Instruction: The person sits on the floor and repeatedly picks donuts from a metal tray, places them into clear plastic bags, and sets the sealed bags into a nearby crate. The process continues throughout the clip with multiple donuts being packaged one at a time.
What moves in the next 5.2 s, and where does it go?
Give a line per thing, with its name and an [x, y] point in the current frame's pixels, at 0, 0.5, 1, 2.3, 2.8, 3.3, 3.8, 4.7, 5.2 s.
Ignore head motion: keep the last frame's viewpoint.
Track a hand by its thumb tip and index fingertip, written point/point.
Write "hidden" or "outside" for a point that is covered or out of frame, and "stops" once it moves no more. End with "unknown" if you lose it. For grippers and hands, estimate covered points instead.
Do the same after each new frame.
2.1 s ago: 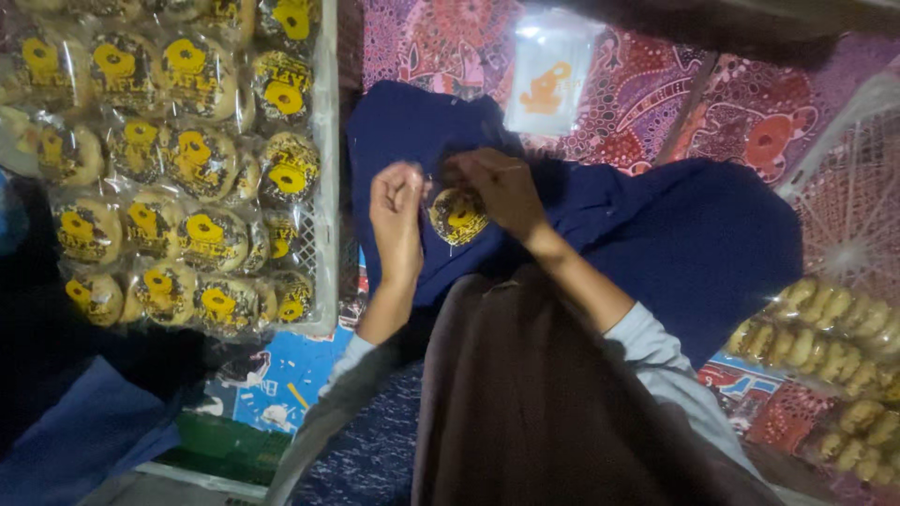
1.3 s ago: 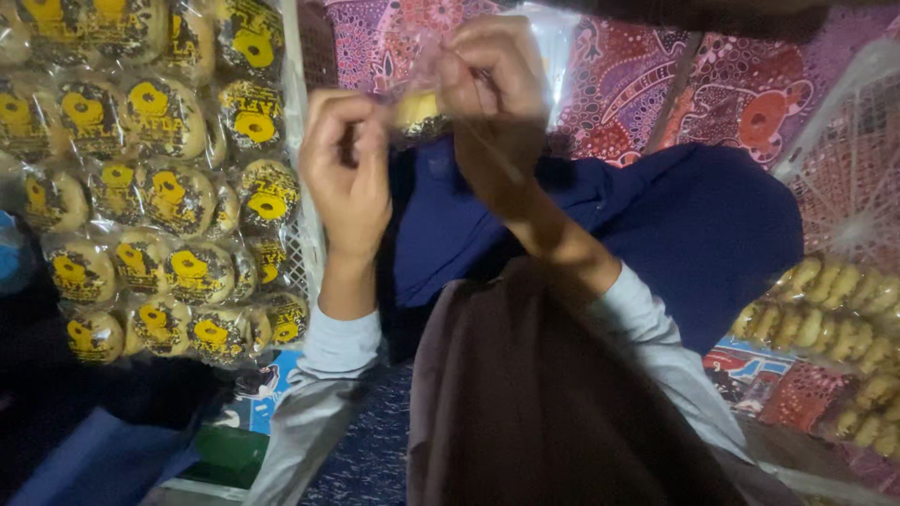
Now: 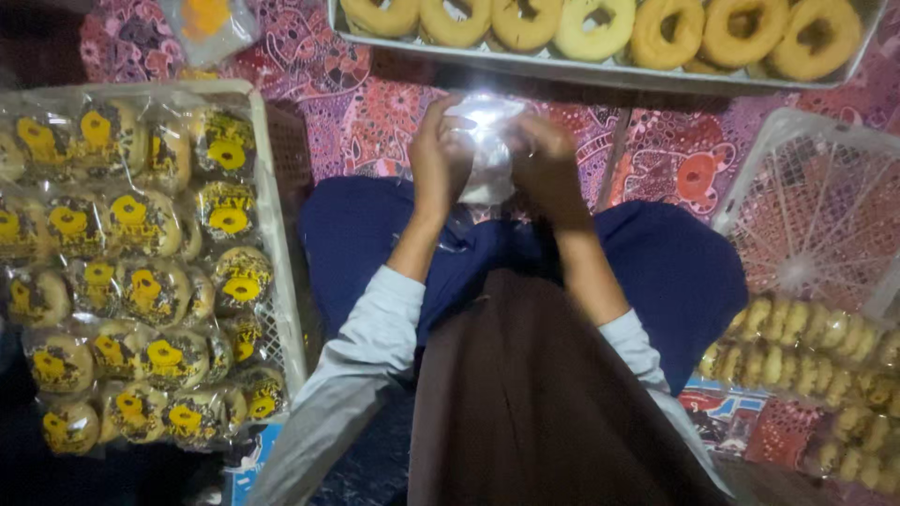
clear printed plastic bag: [485, 141] [472, 103] [400, 7] [365, 287] [353, 285] [378, 264] [468, 221] [565, 175] [565, 175]
chocolate sprinkle donut: hidden hidden outside [365, 298] [357, 300] [379, 263] [468, 221] [565, 175] [565, 175]
clear printed plastic bag: hidden hidden hidden hidden hidden hidden hidden [468, 144] [405, 118]
left hand: [459, 136]/[464, 97] [466, 107]/[438, 67] outside [333, 264]/[349, 257] [320, 280]/[318, 258] [338, 274]/[349, 273] [438, 246]/[433, 241] [437, 131]/[424, 101] [386, 113]/[360, 86]
right hand: [514, 137]/[512, 118] [480, 159]/[481, 135] outside [363, 299]/[364, 289] [382, 271]/[374, 235] [400, 246]/[392, 242] [471, 213]/[477, 195] [481, 142]/[486, 124] [441, 156]/[428, 148]

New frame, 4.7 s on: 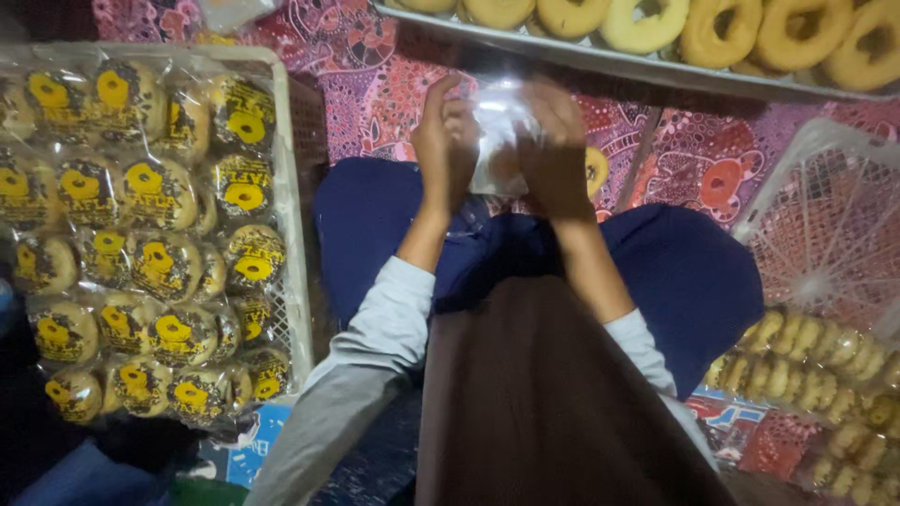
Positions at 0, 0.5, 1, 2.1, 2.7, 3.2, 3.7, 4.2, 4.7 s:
clear printed plastic bag: [499, 134] [439, 102] [389, 62] [443, 152] [384, 298] [401, 279] [392, 273] [422, 243] [581, 169]
chocolate sprinkle donut: hidden hidden hidden [445, 157] [380, 306] [398, 292] [393, 277] [421, 243] [581, 169]
left hand: [467, 117]/[456, 84] [419, 96]/[393, 63] [359, 27]/[367, 14] [499, 225]/[479, 200] [356, 260]/[369, 250] [366, 267]/[370, 256] [341, 253]/[363, 244] [410, 272]/[408, 282] [577, 176]/[578, 165]
right hand: [515, 132]/[522, 114] [475, 145]/[460, 136] outside [470, 216]/[485, 133] [382, 314]/[379, 298] [445, 222]/[441, 206] [405, 248]/[394, 240] [462, 244]/[462, 243] [594, 166]/[619, 149]

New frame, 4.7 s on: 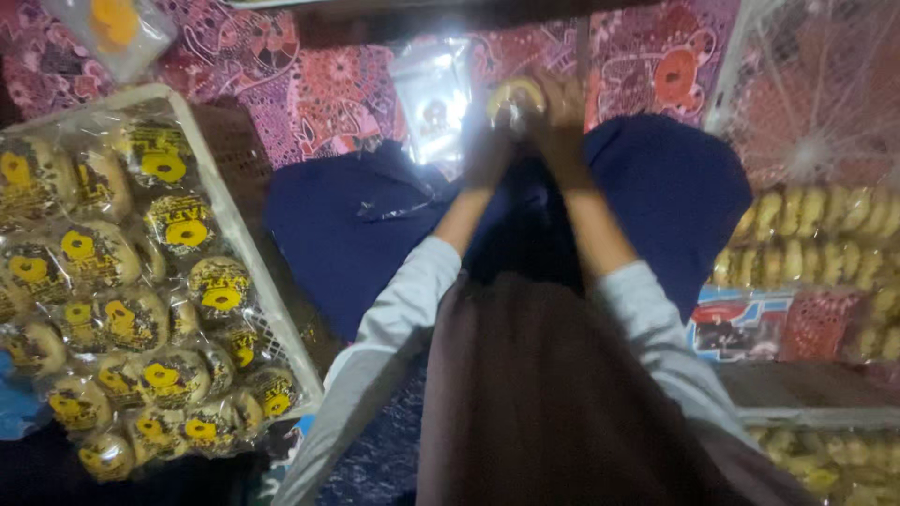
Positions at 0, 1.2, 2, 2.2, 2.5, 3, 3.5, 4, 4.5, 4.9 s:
clear printed plastic bag: [432, 101] [444, 77] outside outside outside outside outside [290, 170] [321, 262] [330, 250]
chocolate sprinkle donut: hidden hidden hidden hidden hidden outside outside [275, 169] [326, 271] [335, 263]
left hand: [516, 113]/[515, 101] [469, 110]/[475, 91] [312, 19]/outside outside outside outside outside [297, 221]/[290, 171] [306, 243]/[310, 228] [306, 262]/[289, 244]
right hand: [526, 96]/[546, 71] [563, 91]/[580, 53] [362, 54]/outside [323, 4]/outside outside outside [326, 7]/outside [338, 168]/[316, 127] [321, 259]/[290, 245] [356, 240]/[338, 208]

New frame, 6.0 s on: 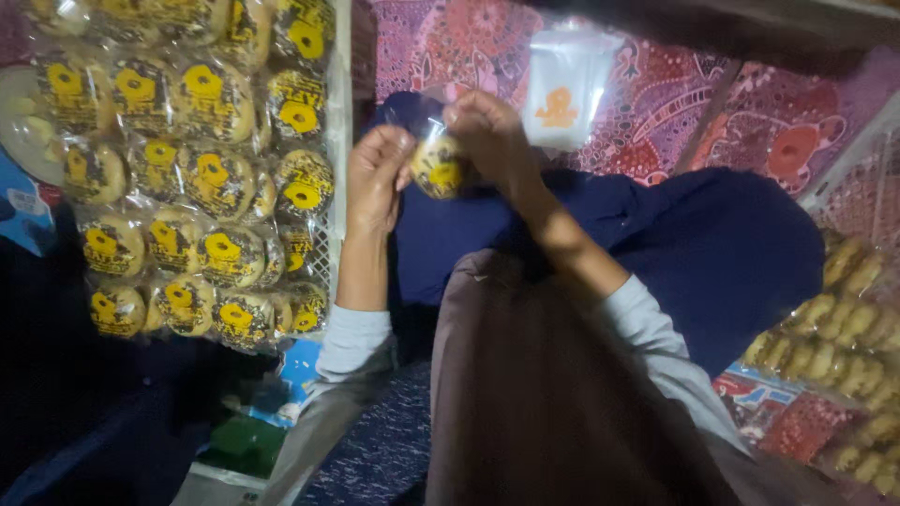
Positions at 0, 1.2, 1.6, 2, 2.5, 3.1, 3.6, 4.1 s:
clear printed plastic bag: [439, 157] [428, 160] [494, 116] [652, 113] [667, 119] stops
chocolate sprinkle donut: [440, 167] [428, 161] [494, 116] [652, 113] [667, 119] stops
clear printed plastic bag: hidden hidden [584, 44] [582, 62] [593, 56] [587, 82] [556, 91] [584, 71]
left hand: [403, 132]/[408, 135] [398, 169]/[400, 182] [475, 141]/[473, 141] [578, 31]/[582, 11] [568, 29]/outside [533, 56]/[544, 36] [525, 62]/[530, 47] [514, 52]/[520, 34]
right hand: [448, 109]/[453, 118] [462, 143]/[473, 159] [555, 107]/[561, 86] [673, 79]/[687, 63] [624, 46]/[626, 38] [628, 78]/[632, 89] [581, 94]/[574, 65] [640, 62]/[651, 56]

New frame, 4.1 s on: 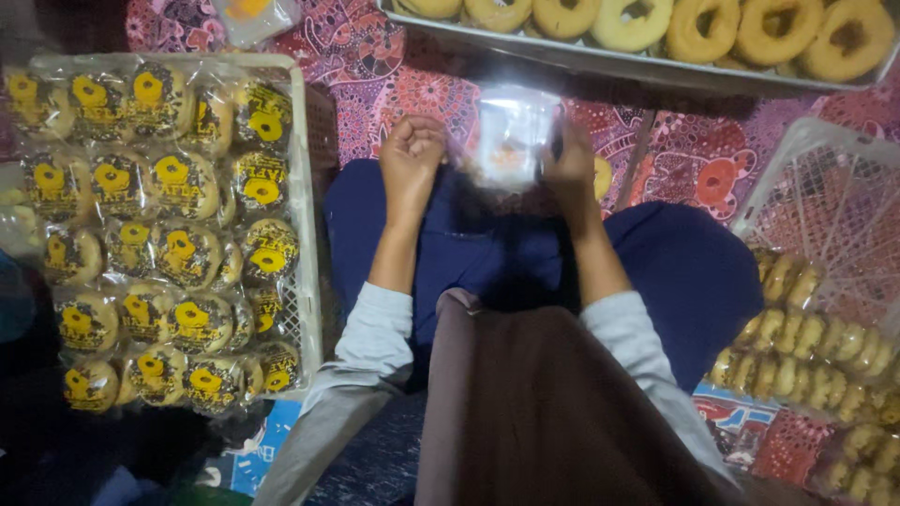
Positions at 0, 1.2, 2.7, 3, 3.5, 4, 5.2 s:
clear printed plastic bag: [499, 148] [320, 28] [388, 240] [399, 219] [389, 205] [393, 190] [490, 169]
chocolate sprinkle donut: hidden hidden [387, 248] [405, 235] [393, 215] [393, 190] [490, 169]
left hand: [436, 141]/[437, 126] [276, 20]/outside [362, 224]/[364, 210] [374, 231]/[363, 211] [349, 214]/[355, 213] [358, 179]/[362, 172] [473, 192]/[468, 182]

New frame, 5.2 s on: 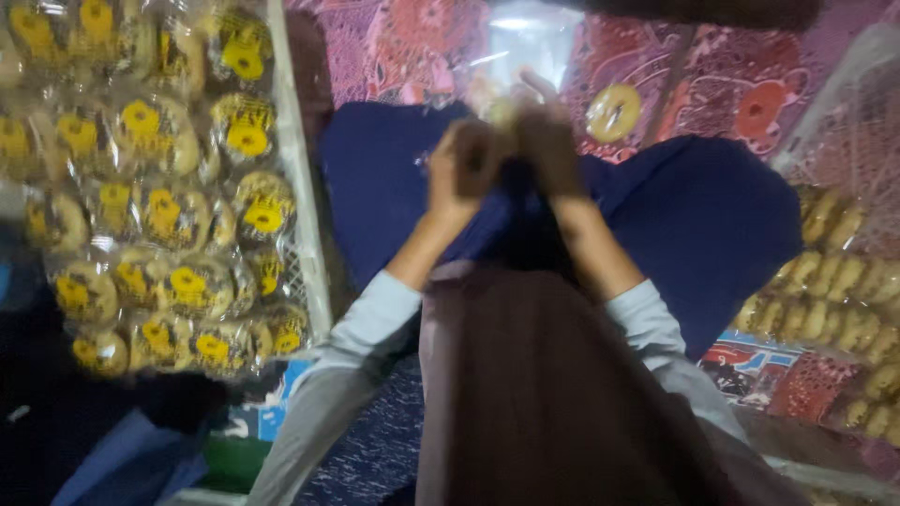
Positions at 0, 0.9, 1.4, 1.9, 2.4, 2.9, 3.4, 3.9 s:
clear printed plastic bag: [502, 115] [567, 118] [601, 120] stops
chocolate sprinkle donut: [502, 115] [568, 118] [602, 120] stops
clear printed plastic bag: hidden [542, 63] [437, 6] outside outside [359, 194] [369, 202] [393, 180]
chocolate sprinkle donut: hidden hidden hidden hidden outside [363, 206] [381, 196] [395, 188]
left hand: [482, 143]/[476, 131] [502, 61]/[506, 27] [420, 29]/outside outside outside [331, 182]/[333, 176] [360, 183]/[361, 167] [335, 192]/[313, 180]
right hand: [535, 103]/[543, 80] [570, 50]/[576, 32] [462, 59]/[463, 26] unknown

